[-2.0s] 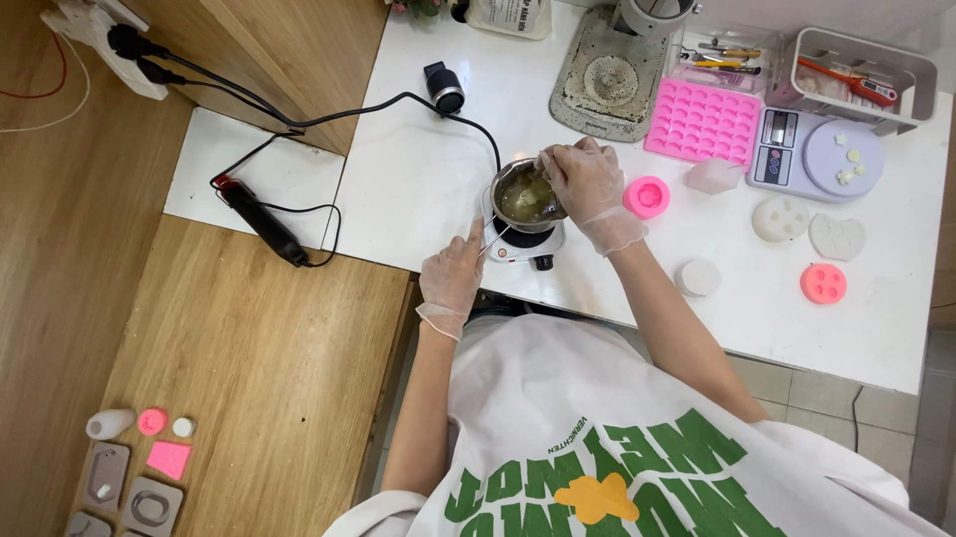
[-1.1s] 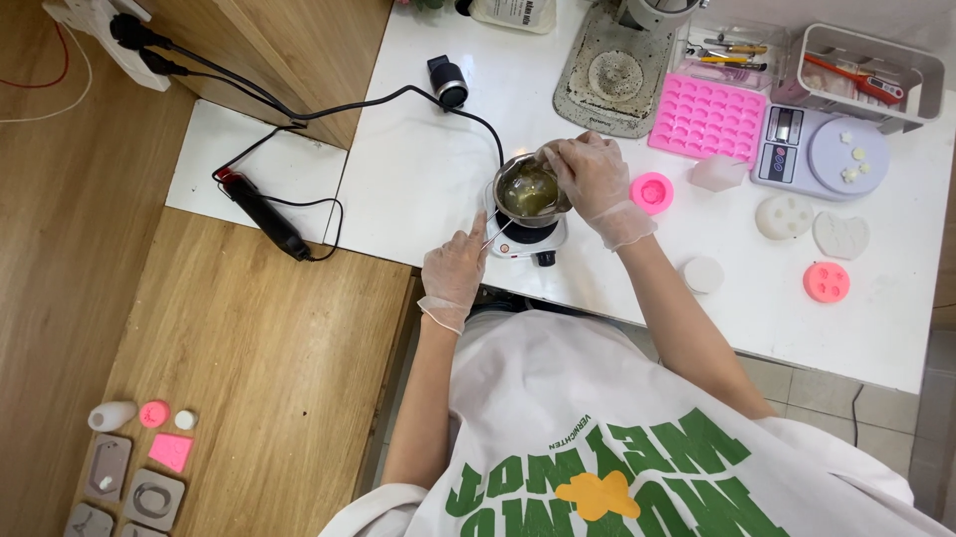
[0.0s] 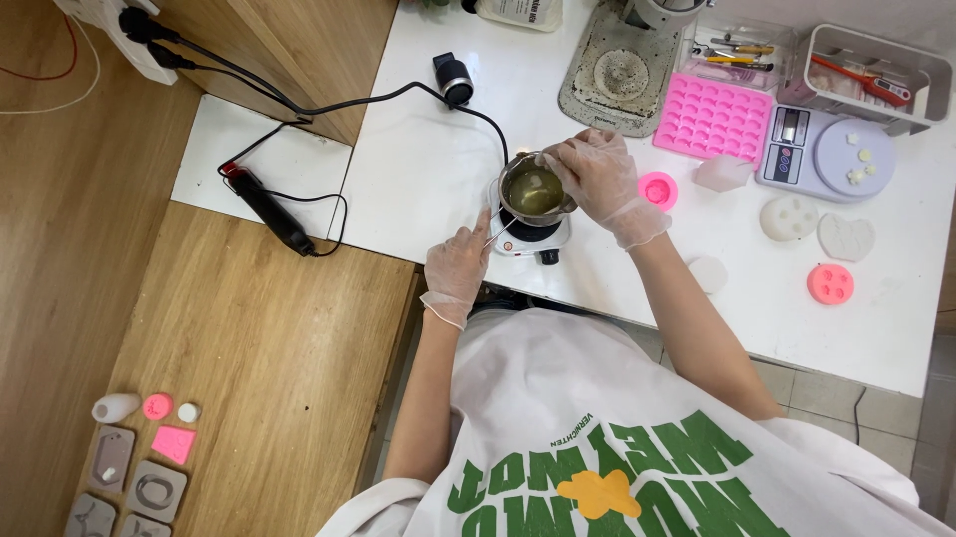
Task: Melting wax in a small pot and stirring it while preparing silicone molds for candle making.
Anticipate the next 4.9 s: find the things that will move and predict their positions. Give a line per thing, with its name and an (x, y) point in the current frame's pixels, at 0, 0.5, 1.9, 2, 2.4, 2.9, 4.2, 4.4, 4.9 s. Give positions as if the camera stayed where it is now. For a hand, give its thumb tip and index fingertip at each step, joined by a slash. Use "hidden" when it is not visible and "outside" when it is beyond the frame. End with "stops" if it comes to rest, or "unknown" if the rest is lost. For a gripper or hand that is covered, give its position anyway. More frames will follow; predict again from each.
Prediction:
small brown stirring spoon: (541, 166) (540, 166) (548, 188) (564, 184) (556, 175) (555, 175) hidden hidden hidden
left hand: (491, 240)/(487, 206) (492, 240)/(489, 206) (490, 242)/(479, 214) (489, 243)/(479, 215) (496, 251)/(473, 212) (504, 238)/(473, 237) stops
right hand: (550, 155)/(557, 163) (553, 159)/(558, 163) (557, 168)/(559, 175) (570, 162)/(572, 170) (565, 163)/(562, 173) (564, 158)/(568, 170) (496, 194)/(502, 188) stops

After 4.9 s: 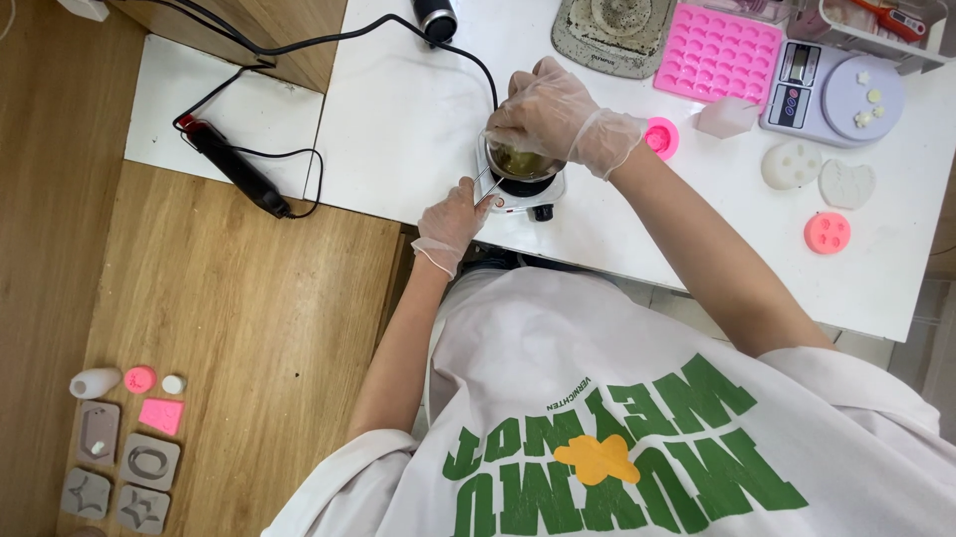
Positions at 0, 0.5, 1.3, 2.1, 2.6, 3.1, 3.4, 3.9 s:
small brown stirring spoon: hidden hidden (550, 133) (574, 158) (570, 166) (559, 170) (556, 138) (548, 136)
right hand: (489, 135)/(499, 130) (483, 141)/(492, 137) (578, 108)/(574, 123) (597, 137)/(583, 156) (596, 143)/(597, 163) (577, 149)/(577, 163) (574, 128)/(569, 129) (562, 113)/(557, 129)

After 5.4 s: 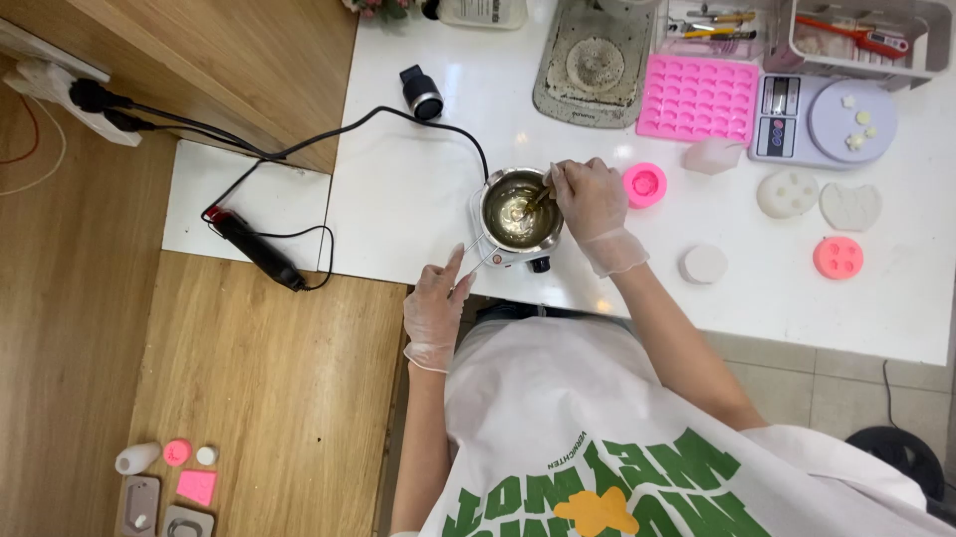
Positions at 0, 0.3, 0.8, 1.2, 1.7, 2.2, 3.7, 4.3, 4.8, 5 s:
small steel melting pot with wire handle: (520, 210) (523, 209) (545, 211) (528, 212) (531, 213) (535, 214) (528, 206) stops
left hand: (473, 274)/(463, 247) (474, 270)/(465, 243) (490, 266)/(473, 224) (485, 266)/(473, 230) (483, 268)/(469, 235) (477, 273)/(462, 242) stops
right hand: (550, 172)/(555, 182) (554, 176)/(564, 187) (560, 184)/(561, 191) (551, 189)/(555, 202) (559, 190)/(560, 197) (559, 194)/(557, 200) (569, 177)/(570, 186) (559, 183)/(561, 188) stops

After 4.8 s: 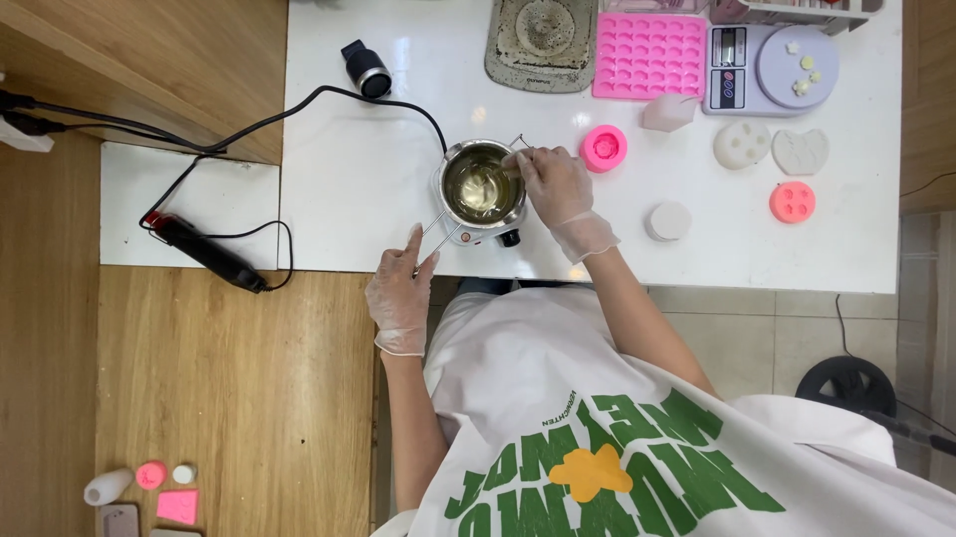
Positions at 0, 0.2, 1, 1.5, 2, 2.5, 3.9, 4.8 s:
right hand: (517, 158)/(520, 163) (521, 156)/(521, 164) (517, 156)/(519, 160) (512, 160)/(513, 165) (510, 156)/(511, 166) (513, 155)/(516, 163) (514, 147)/(515, 160) (502, 143)/(502, 158)

